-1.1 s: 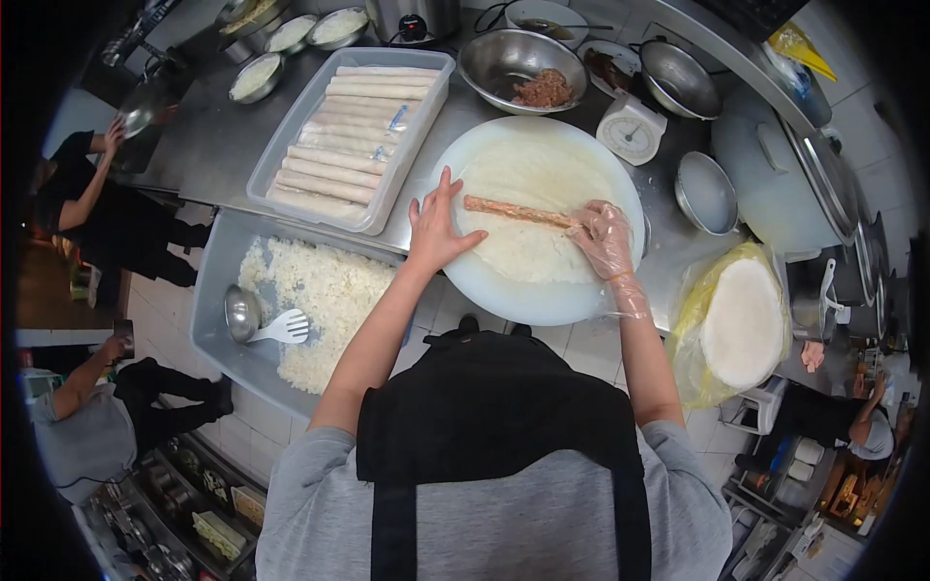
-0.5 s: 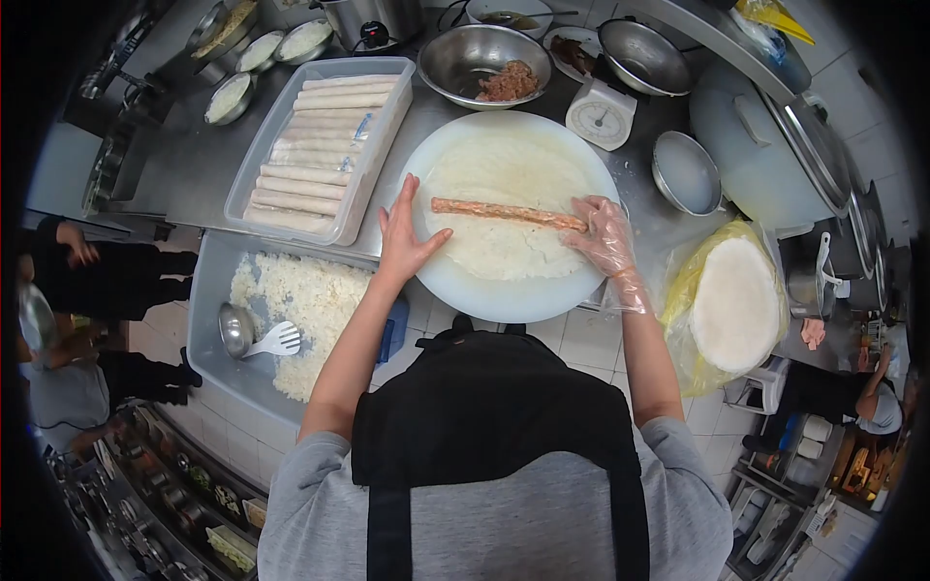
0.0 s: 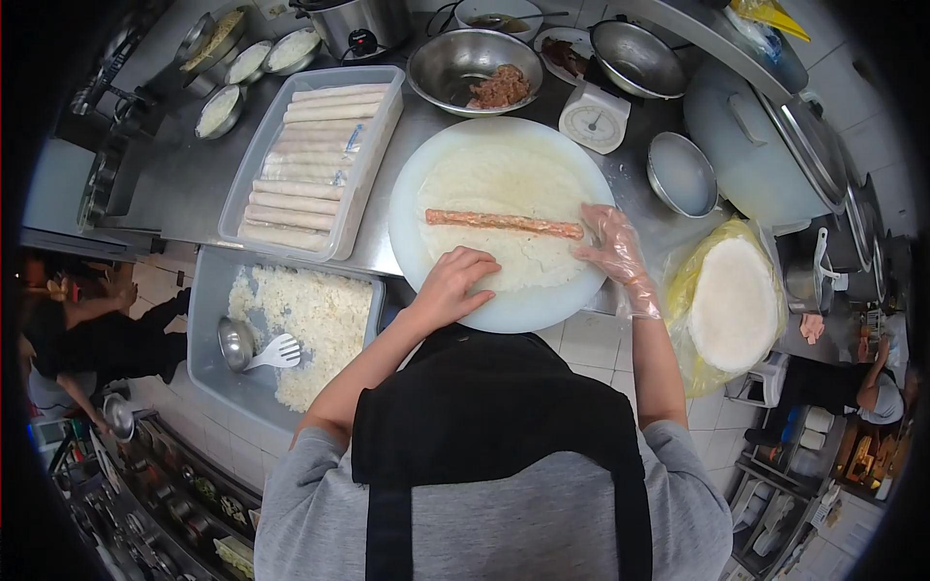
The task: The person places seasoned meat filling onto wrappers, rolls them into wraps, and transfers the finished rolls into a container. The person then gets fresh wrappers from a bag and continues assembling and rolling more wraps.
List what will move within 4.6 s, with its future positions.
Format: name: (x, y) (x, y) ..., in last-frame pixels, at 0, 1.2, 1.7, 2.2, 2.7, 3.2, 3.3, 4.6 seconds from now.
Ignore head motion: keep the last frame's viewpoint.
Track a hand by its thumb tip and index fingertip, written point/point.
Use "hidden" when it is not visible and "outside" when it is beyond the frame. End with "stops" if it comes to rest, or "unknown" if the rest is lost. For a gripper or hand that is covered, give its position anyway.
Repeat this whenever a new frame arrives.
thin round spring roll wrapper: (503, 214) (516, 190) (508, 190) (506, 191) (503, 190) (510, 190) (510, 190) (502, 187)
log of seasoned meat filling: (504, 222) (504, 222) (506, 207) (504, 209) (509, 210) (528, 212) (529, 213) (498, 211)
left hand: (490, 294)/(495, 269) (496, 159)/(493, 148) (489, 217)/(501, 197) (499, 223)/(502, 202) (506, 222)/(505, 205) (531, 225)/(531, 208) (532, 224)/(532, 208) (500, 222)/(494, 203)
right hand: (578, 245)/(579, 216) (572, 193)/(578, 170) (579, 191)/(585, 175) (520, 217)/(520, 200) (533, 218)/(535, 207) (561, 195)/(561, 200) (565, 193)/(563, 200) (510, 156)/(516, 154)

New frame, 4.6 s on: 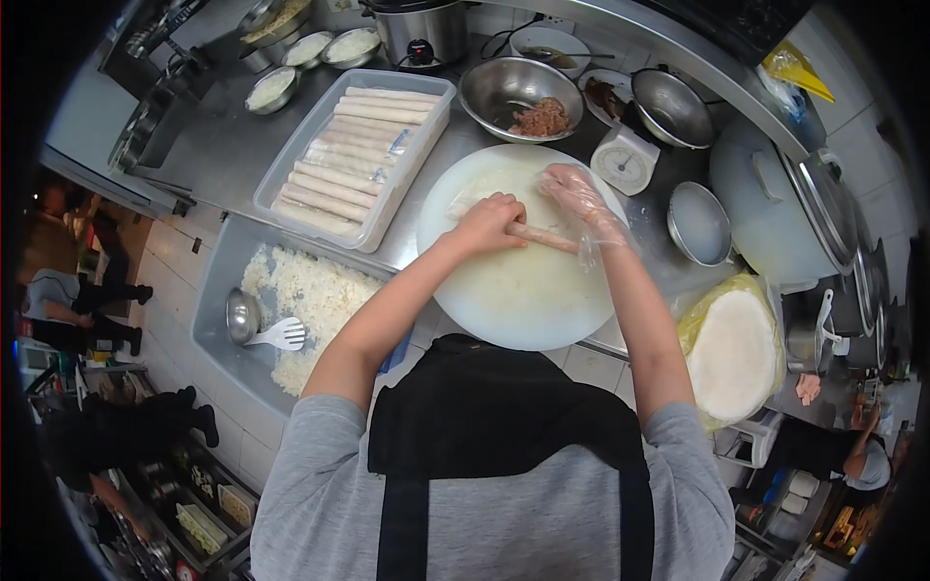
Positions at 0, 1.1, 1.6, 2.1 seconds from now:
thin round spring roll wrapper: (529, 214) (509, 210) (526, 213) (534, 213)
log of seasoned meat filling: (523, 232) (504, 230) (524, 234) (534, 236)
left hand: (524, 243)/(521, 224) (490, 239)/(491, 222) (510, 244)/(511, 226) (526, 248)/(528, 230)
right hand: (543, 183)/(548, 183) (512, 175)/(524, 177) (514, 175)/(523, 179) (550, 201)/(553, 208)

